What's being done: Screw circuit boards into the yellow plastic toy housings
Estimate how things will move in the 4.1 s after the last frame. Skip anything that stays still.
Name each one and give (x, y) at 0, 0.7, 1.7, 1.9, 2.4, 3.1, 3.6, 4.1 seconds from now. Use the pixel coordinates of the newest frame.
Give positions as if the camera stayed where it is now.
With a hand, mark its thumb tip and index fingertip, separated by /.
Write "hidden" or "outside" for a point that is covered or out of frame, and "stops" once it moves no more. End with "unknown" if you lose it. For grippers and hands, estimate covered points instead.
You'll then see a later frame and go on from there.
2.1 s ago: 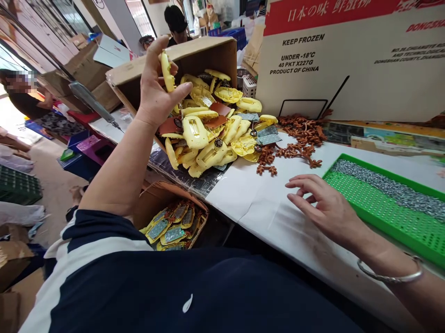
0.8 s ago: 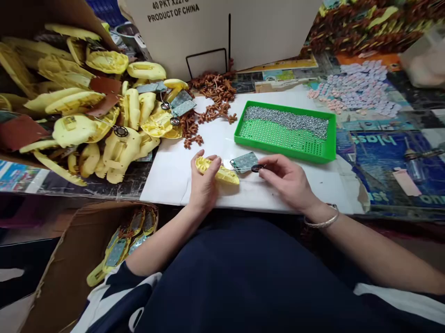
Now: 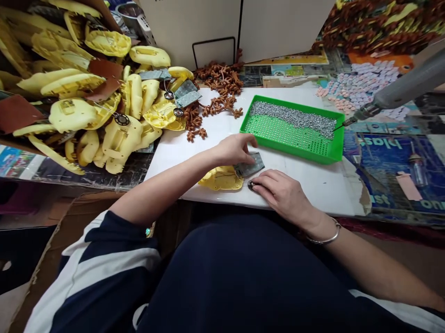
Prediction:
yellow plastic toy housing: (221, 179) (221, 179) (235, 178) (234, 178) (240, 178) (238, 172) stops
green circuit board: (250, 165) (208, 172) (230, 158) (229, 157) (237, 159) (262, 158) (260, 161) (262, 157)
small round black speaker: (252, 185) (243, 165) (247, 175) stops
left hand: (252, 163)/(257, 151) (211, 179)/(204, 176) (232, 163)/(224, 160) (231, 161)/(224, 159) (247, 171)/(236, 162) (244, 176)/(244, 177) (244, 179)/(244, 181) (243, 175)/(242, 179)
right hand: (254, 184)/(251, 186) (247, 163)/(245, 166) (252, 173)/(248, 180) (250, 175)/(249, 180) (244, 159)/(242, 156) (264, 160)/(267, 163) stops

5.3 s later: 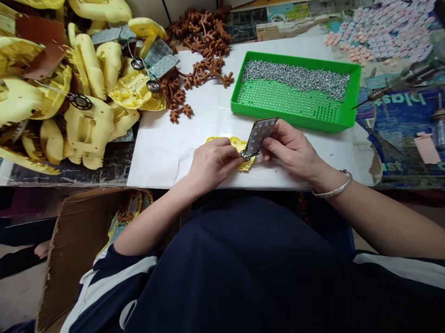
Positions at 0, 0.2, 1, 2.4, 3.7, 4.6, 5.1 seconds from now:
green circuit board: (259, 137) (259, 137) (257, 140) (241, 139) (236, 156) (236, 156) (243, 154)
left hand: (239, 158)/(235, 163) (239, 158)/(237, 162) (238, 157)/(238, 160) (236, 165)/(235, 164) (231, 173)/(219, 131) (232, 173)/(218, 131) (243, 172)/(240, 163)
right hand: (258, 141)/(262, 141) (256, 142)/(259, 141) (254, 143)/(255, 143) (245, 139)/(247, 142) (235, 167)/(226, 149) stops

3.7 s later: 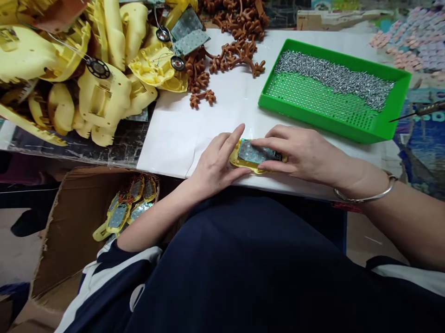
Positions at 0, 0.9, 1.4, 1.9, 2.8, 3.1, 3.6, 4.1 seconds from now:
yellow plastic toy housing: (256, 156) (255, 157) (258, 150) (267, 158) (283, 158) stops
green circuit board: (258, 154) (257, 154) (265, 153) (268, 157) (284, 156) stops
gray electric screwdriver: (435, 107) (435, 107) (435, 107) hidden outside outside hidden outside
left hand: (253, 171)/(249, 124) (254, 171)/(247, 124) (264, 172)/(261, 162) (260, 164)/(263, 160) (275, 163)/(280, 161) (274, 163)/(278, 161) (271, 163)/(270, 169) (264, 165)/(273, 169)

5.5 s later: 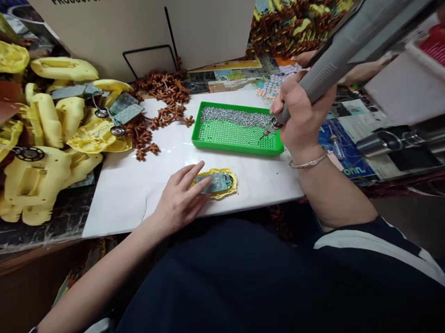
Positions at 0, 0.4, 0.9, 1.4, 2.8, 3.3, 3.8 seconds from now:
yellow plastic toy housing: (216, 184) (228, 177) (227, 177) (221, 179) (214, 184) (191, 189) (191, 189)
green circuit board: (216, 182) (228, 176) (226, 176) (221, 178) (214, 182) (190, 187) (190, 187)
gray electric screwdriver: (344, 54) (337, 49) (330, 53) (308, 77) (249, 125) hidden hidden
left hand: (206, 191)/(210, 181) (217, 185)/(218, 180) (216, 185)/(219, 181) (211, 179)/(214, 173) (212, 178)/(211, 175) (175, 175)/(176, 171) (147, 146)/(149, 148)
right hand: (281, 82)/(299, 65) (275, 89)/(288, 77) (272, 94)/(279, 86) (265, 80)/(283, 76) (192, 176)/(203, 148) unknown

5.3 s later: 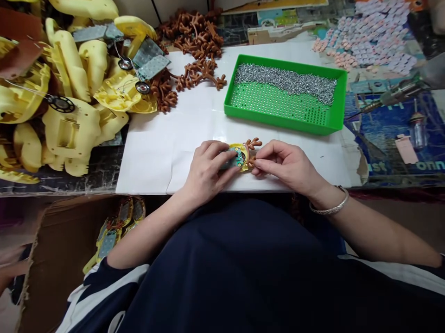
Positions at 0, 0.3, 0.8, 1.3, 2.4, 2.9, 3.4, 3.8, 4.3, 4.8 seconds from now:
yellow plastic toy housing: (235, 158) (234, 157) (235, 157) (235, 158) (234, 158) (197, 168) (117, 221) hidden hidden hidden
green circuit board: (236, 158) (236, 157) (237, 158) (236, 157) (236, 158) (195, 168) (116, 220) hidden hidden hidden
brown plastic antler: (253, 143) (253, 143) (253, 143) (247, 144) (252, 143) (208, 151) hidden hidden hidden hidden
brown plastic antler: (253, 163) (253, 164) (253, 164) (252, 164) (254, 164) (222, 169) hidden hidden hidden hidden
yellow plastic toy housing: (125, 95) (125, 95) (125, 95) (125, 95) (125, 95) (125, 95) (125, 95) (125, 95) (126, 89) (132, 115)
green circuit board: (150, 60) (150, 60) (150, 60) (150, 60) (150, 60) (150, 60) (150, 60) (150, 60) (150, 60) (140, 79)
small round black speaker: (143, 88) (143, 88) (143, 88) (143, 88) (143, 88) (143, 88) (143, 88) (143, 88) (143, 88) (148, 101)
left hand: (240, 166)/(237, 155) (239, 166)/(237, 156) (240, 165)/(238, 157) (239, 165)/(237, 156) (239, 166)/(234, 156) (208, 182)/(199, 158) (129, 215)/(117, 213) (94, 196)/(87, 191) (120, 101)/(125, 109) (139, 132)/(142, 133)
right hand: (248, 165)/(258, 163) (247, 167)/(258, 167) (250, 156)/(258, 160) (242, 147)/(244, 147) (245, 147)/(245, 141) (245, 149)/(255, 135) unknown

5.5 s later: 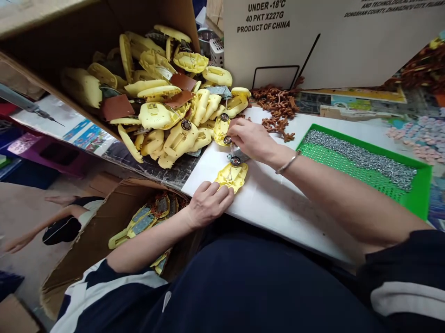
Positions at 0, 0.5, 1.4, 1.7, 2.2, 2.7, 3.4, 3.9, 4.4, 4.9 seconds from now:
yellow plastic toy housing: (231, 178) (234, 180) (286, 204) (286, 207) (286, 207) (286, 207) (286, 207) (304, 204) (303, 203) (314, 210)
green circuit board: (240, 154) (273, 179) (273, 179) (273, 179) (281, 185) (268, 188) (282, 184) (297, 184) (295, 187) (310, 190)
small round black speaker: (235, 161) (235, 161) (310, 205) (306, 209) (314, 213) (310, 203) (308, 205) (308, 204) (310, 205) (321, 209)
small round black speaker: (227, 140) (229, 142) (248, 161) stops
left hand: (228, 192)/(234, 192) (230, 193)/(233, 196) (274, 225)/(278, 223) (268, 226)/(272, 217) (263, 179)/(286, 178) (256, 195)/(277, 173) (270, 193)/(288, 168) (288, 193)/(299, 170) (284, 196)/(298, 174) (289, 191)/(330, 175)
right hand: (232, 137)/(229, 141) (234, 138)/(227, 141) (324, 212)/(312, 211) (314, 214)/(311, 211) (315, 212)/(310, 215) (309, 201)/(303, 206) (314, 205)/(309, 206) (311, 204)/(309, 205) (312, 204)/(307, 206) (315, 190)/(309, 179)

